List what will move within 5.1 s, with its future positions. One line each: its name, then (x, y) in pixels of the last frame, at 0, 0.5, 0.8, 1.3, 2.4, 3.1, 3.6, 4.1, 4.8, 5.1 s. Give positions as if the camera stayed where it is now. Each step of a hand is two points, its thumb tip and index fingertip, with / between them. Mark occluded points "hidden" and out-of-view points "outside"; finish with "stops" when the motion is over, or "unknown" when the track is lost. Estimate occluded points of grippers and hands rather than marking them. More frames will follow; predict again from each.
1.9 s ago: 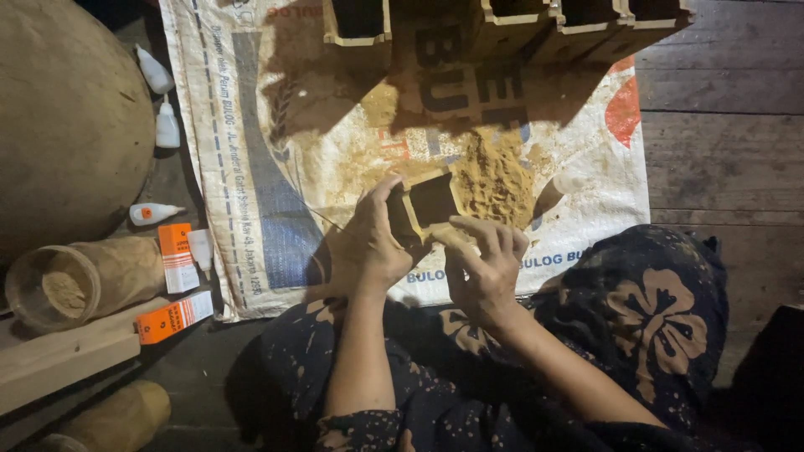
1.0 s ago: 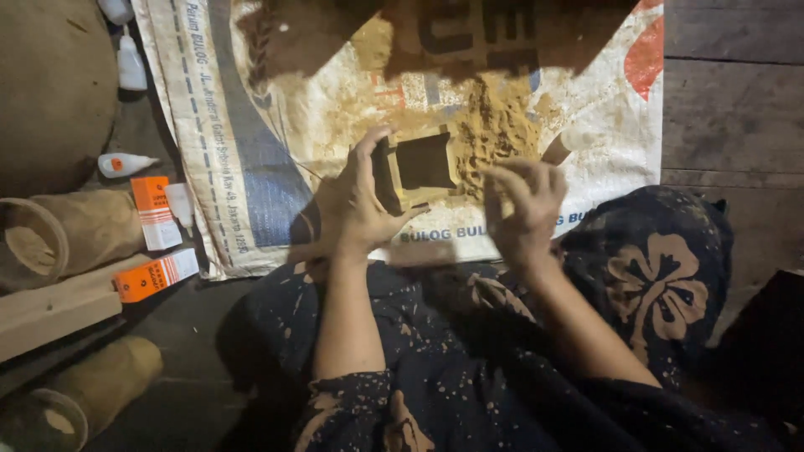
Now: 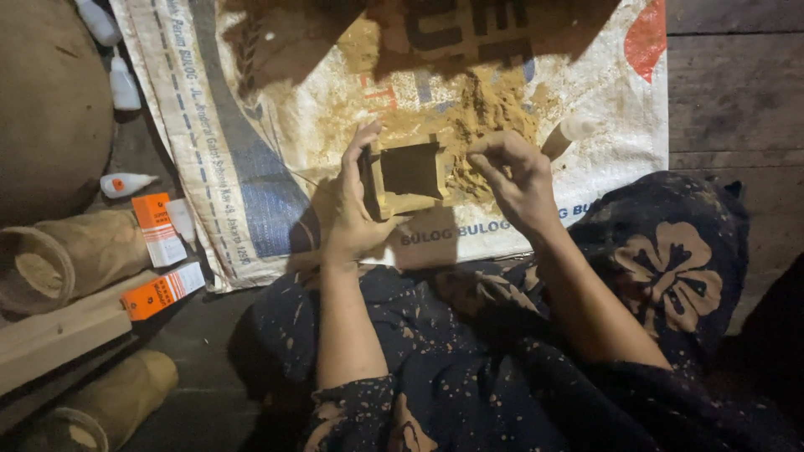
small white glue bottle: (574, 129) (574, 129) (574, 129) (574, 129) (574, 129) (576, 136) (547, 127) (485, 154) (473, 154) (471, 154)
right hand: (467, 161)/(468, 156) (450, 140)/(450, 132) (443, 132)/(444, 124) (488, 148)/(491, 150) (388, 141)/(396, 119) (536, 139)/(599, 125) (523, 134)/(552, 116) (482, 158)/(487, 141) (476, 157)/(478, 144) (478, 154)/(477, 145)

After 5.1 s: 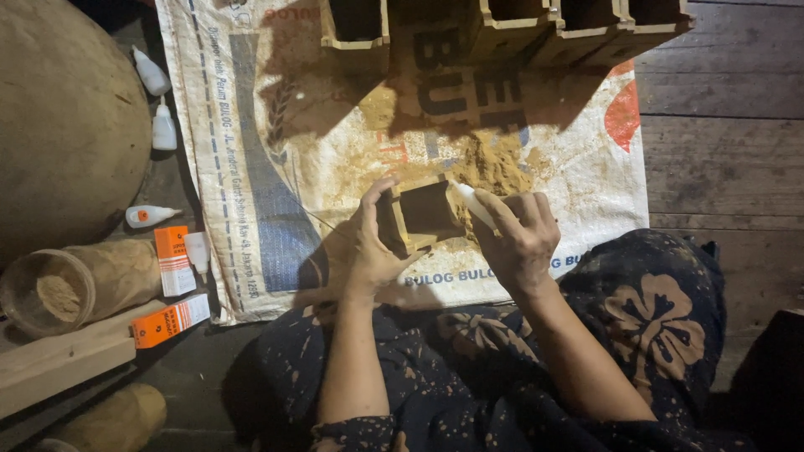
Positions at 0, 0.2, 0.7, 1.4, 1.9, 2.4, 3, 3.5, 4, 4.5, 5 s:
small white glue bottle: (477, 203) (476, 203) (475, 205) (476, 205) (479, 204) (480, 204) (485, 203) (433, 214) (427, 215) (457, 216) (451, 256)
left hand: (434, 248)/(391, 179) (431, 248)/(390, 179) (429, 249)/(390, 180) (430, 248)/(393, 180) (433, 250)/(391, 182) (432, 250)/(392, 181) (435, 246)/(392, 180) (427, 235)/(398, 185) (426, 232)/(399, 185) (437, 246)/(396, 185) (432, 245)/(391, 182)
right hand: (481, 204)/(481, 196) (479, 205)/(478, 197) (479, 206)/(477, 199) (480, 206)/(477, 201) (483, 207)/(481, 201) (483, 206)/(483, 201) (487, 203)/(487, 197) (442, 214)/(439, 206) (444, 215)/(435, 210) (464, 215)/(464, 207) (458, 255)/(457, 244)

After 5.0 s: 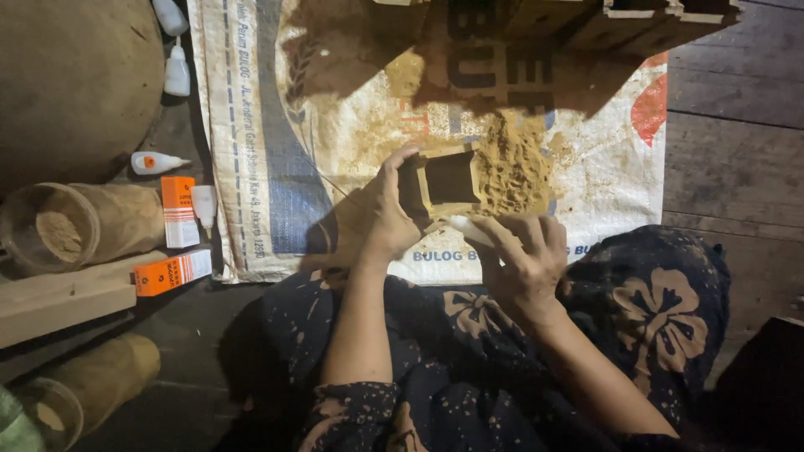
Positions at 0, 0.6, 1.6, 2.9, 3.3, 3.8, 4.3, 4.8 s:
hollow square wooden box: (443, 183) (444, 183) (443, 178) (434, 181) (439, 73) outside (447, 1) outside
small white glue bottle: (472, 230) (469, 229) (517, 215) (586, 219) (568, 210) (558, 209) (548, 209) (556, 209)
left hand: (447, 220)/(414, 150) (451, 223)/(415, 153) (459, 219)/(413, 144) (443, 217)/(394, 149) (467, 109)/(377, 84) (485, 33)/(390, 52) (478, 47)/(395, 62) (476, 46)/(412, 27)
right hand: (475, 231)/(477, 219) (477, 229)/(481, 225) (515, 212)/(519, 208) (566, 226)/(582, 212) (548, 222)/(564, 203) (540, 221)/(549, 207) (533, 224)/(539, 211) (537, 222)/(543, 205)

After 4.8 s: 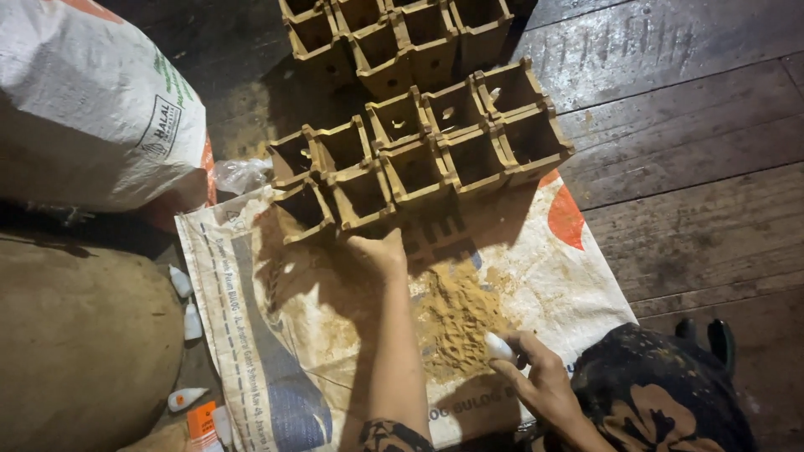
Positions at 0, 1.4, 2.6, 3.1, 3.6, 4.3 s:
small white glue bottle: (501, 348) (526, 312) (527, 324) stops
white printed BULOG sack: (400, 309) (400, 309) (405, 309) (414, 343) (416, 366) (396, 328)
left hand: (395, 224)/(341, 231) (290, 408)/(264, 416) (295, 447)/outside (265, 440)/(225, 425) (206, 430)/(212, 410) (318, 355)/(277, 351)
right hand: (494, 362)/(496, 341) (531, 326)/(535, 292) (561, 362)/(564, 338) (548, 358)/(550, 336) (542, 361)/(545, 341) (528, 363)/(533, 356)

